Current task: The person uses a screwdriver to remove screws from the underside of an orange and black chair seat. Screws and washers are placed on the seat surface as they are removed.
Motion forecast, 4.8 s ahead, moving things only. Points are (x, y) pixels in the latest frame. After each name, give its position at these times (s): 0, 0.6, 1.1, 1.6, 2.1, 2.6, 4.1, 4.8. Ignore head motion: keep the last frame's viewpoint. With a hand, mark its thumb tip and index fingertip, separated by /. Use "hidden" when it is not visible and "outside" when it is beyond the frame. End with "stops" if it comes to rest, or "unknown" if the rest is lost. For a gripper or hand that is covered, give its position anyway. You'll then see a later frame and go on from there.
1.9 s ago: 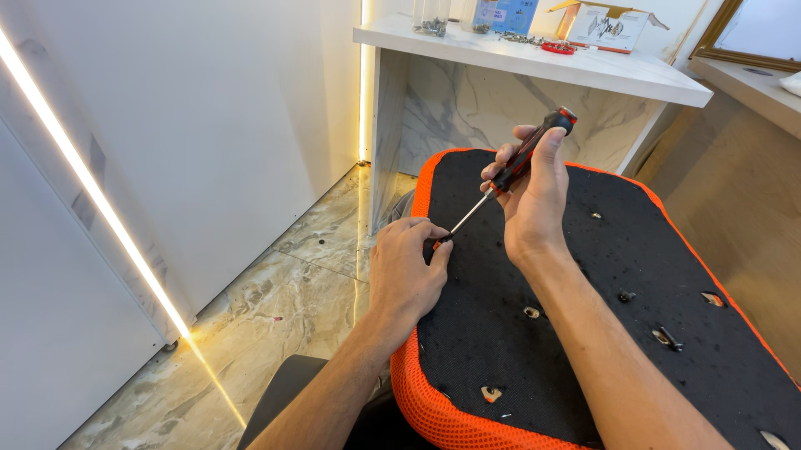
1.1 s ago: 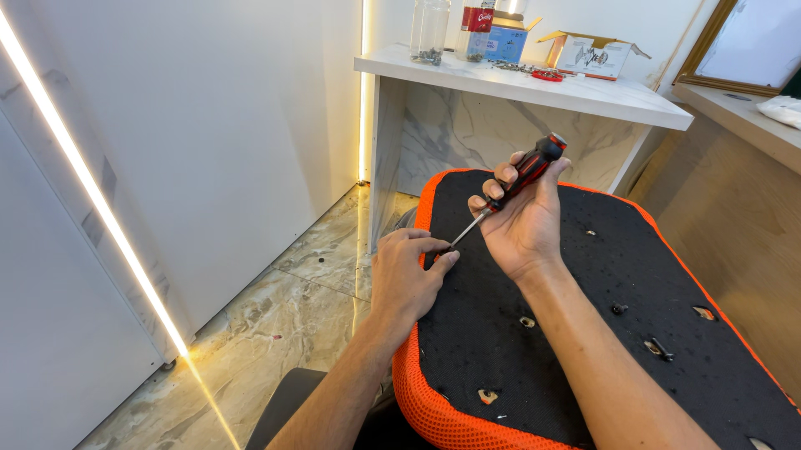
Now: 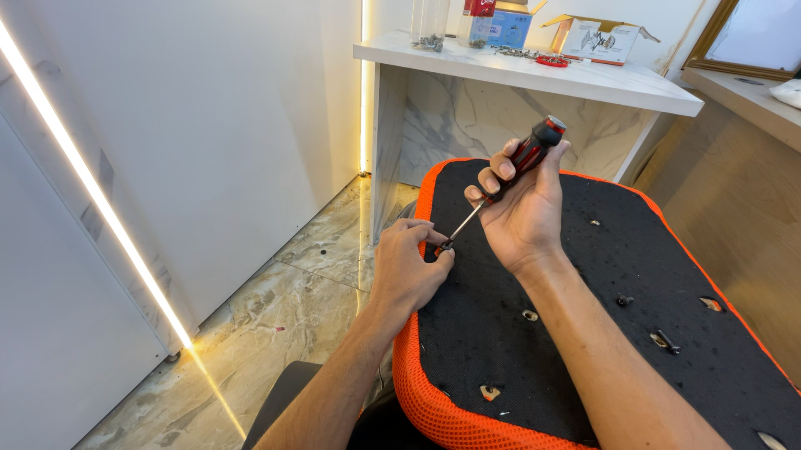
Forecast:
right hand: (574, 136)/(512, 151) (578, 144)/(521, 156) (589, 141)/(526, 155) (590, 151)/(530, 163) stops

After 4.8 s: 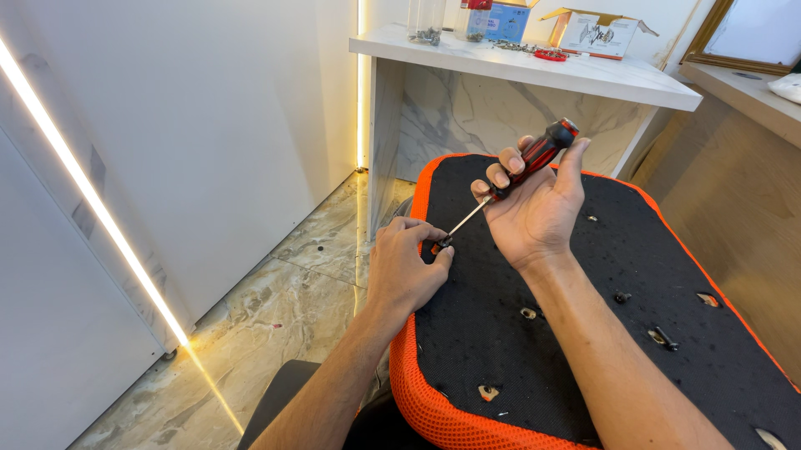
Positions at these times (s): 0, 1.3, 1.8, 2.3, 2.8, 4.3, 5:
left hand: (449, 253)/(443, 239) (471, 272)/(432, 224) (471, 271)/(434, 224) (470, 270)/(435, 225) (471, 272)/(440, 228) (452, 252)/(437, 242) (450, 250)/(442, 237)
right hand: (590, 145)/(529, 154) (576, 134)/(525, 147) (593, 147)/(529, 159) (583, 139)/(523, 150) (578, 137)/(513, 145) (570, 140)/(518, 152) (574, 141)/(523, 151)

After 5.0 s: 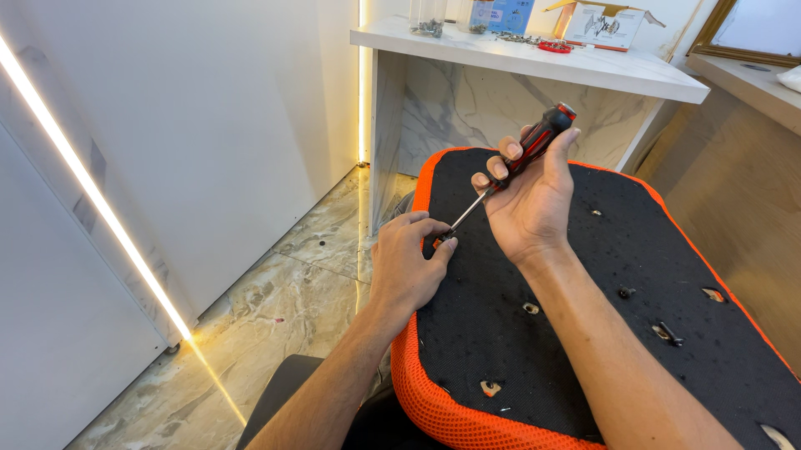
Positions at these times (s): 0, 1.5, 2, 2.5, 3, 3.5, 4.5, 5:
right hand: (581, 132)/(528, 143) (573, 125)/(519, 136) (571, 129)/(517, 137) (561, 129)/(513, 133) (568, 123)/(511, 134) (563, 130)/(518, 140) (570, 136)/(525, 148) (576, 122)/(517, 138)

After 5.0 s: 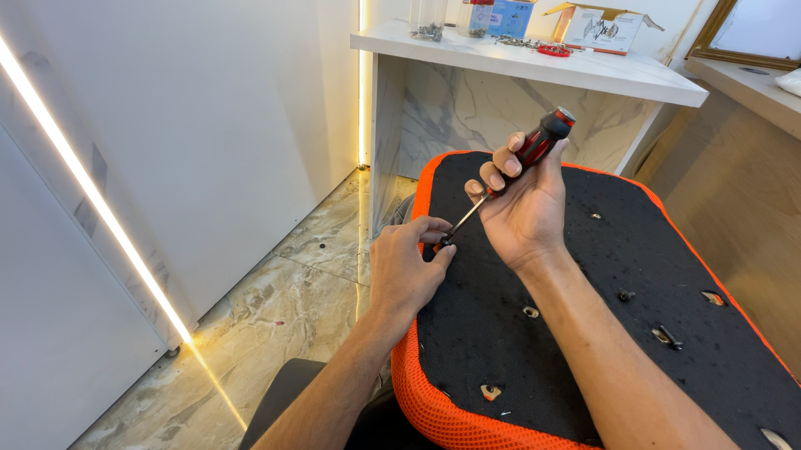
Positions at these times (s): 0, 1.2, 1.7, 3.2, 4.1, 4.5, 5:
red and black screwdriver: (517, 166) (510, 162) (515, 163) (649, 196) (694, 245) (719, 263) (737, 291)
orange and black chair seat: (577, 306) (577, 306) (577, 306) (577, 306) (585, 310) (585, 314) (594, 315)
short black screw: (446, 240) (442, 240) (444, 240) (514, 240) (537, 275) stops
left hand: (452, 248)/(448, 226) (449, 247)/(447, 233) (455, 248)/(446, 235) (533, 245)/(524, 237) (537, 237)/(512, 200) (541, 236)/(516, 207) (509, 214)/(455, 183)
right hand: (574, 126)/(516, 142) (566, 137)/(512, 149) (574, 126)/(509, 151) (703, 155)/(658, 165) (747, 230)/(716, 226) (753, 219)/(735, 228) (704, 267)/(716, 277)

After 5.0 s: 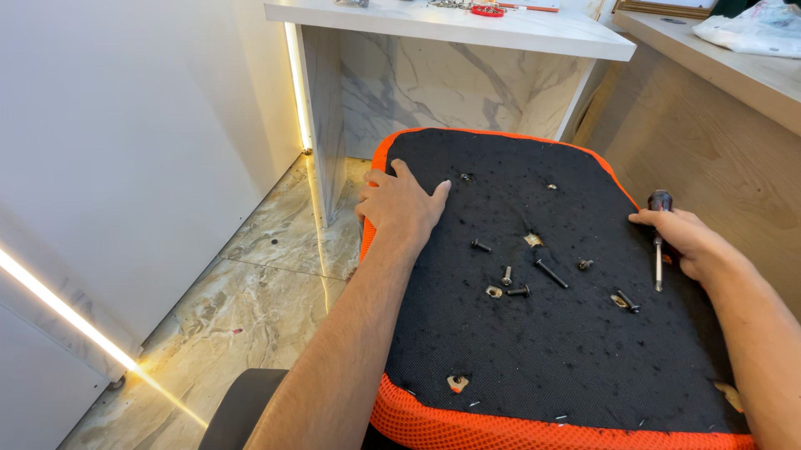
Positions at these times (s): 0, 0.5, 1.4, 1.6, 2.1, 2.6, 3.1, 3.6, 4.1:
red and black screwdriver: (658, 234) (674, 249) (658, 242) (670, 203) (603, 93) (573, 119) (576, 112) (592, 121) (605, 116)
orange and black chair seat: (536, 275) (528, 278) (516, 288) (512, 286) (510, 299) (507, 297) (510, 294) stops
left hand: (446, 186)/(389, 159) (441, 188)/(382, 159) (442, 215)/(403, 190) (539, 220)/(508, 202) (568, 215)/(540, 207) (542, 217)/(537, 214) (544, 214)/(537, 211) stops
right hand: (630, 215)/(641, 223) (640, 231)/(646, 233) (636, 247)/(652, 248) (649, 203)/(660, 206) (598, 58)/(601, 67) (565, 115)/(598, 64) (561, 123)/(588, 59) (575, 121)/(615, 60) (592, 117)/(632, 53)

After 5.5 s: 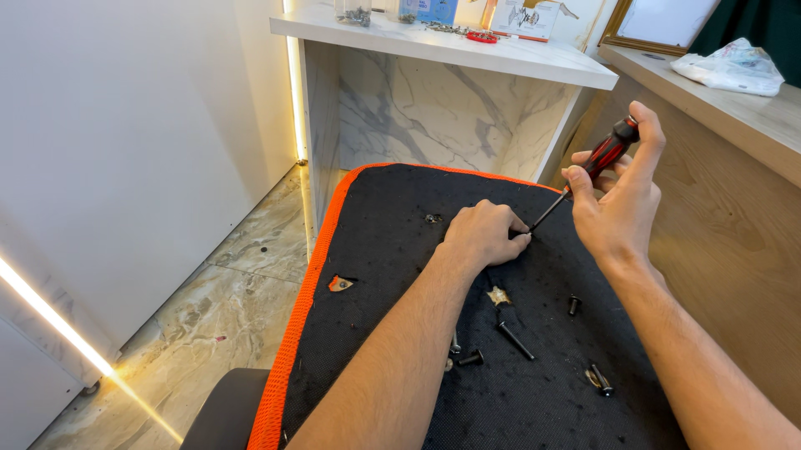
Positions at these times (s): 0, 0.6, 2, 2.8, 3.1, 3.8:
red and black screwdriver: (592, 167) (588, 164) (578, 169) (569, 164) (584, 172) (571, 166)
right hand: (578, 169)/(636, 108) (623, 125)/(624, 106) (629, 141)/(589, 150) (611, 134)/(571, 144) (647, 145)/(590, 151) (620, 131)/(574, 143)

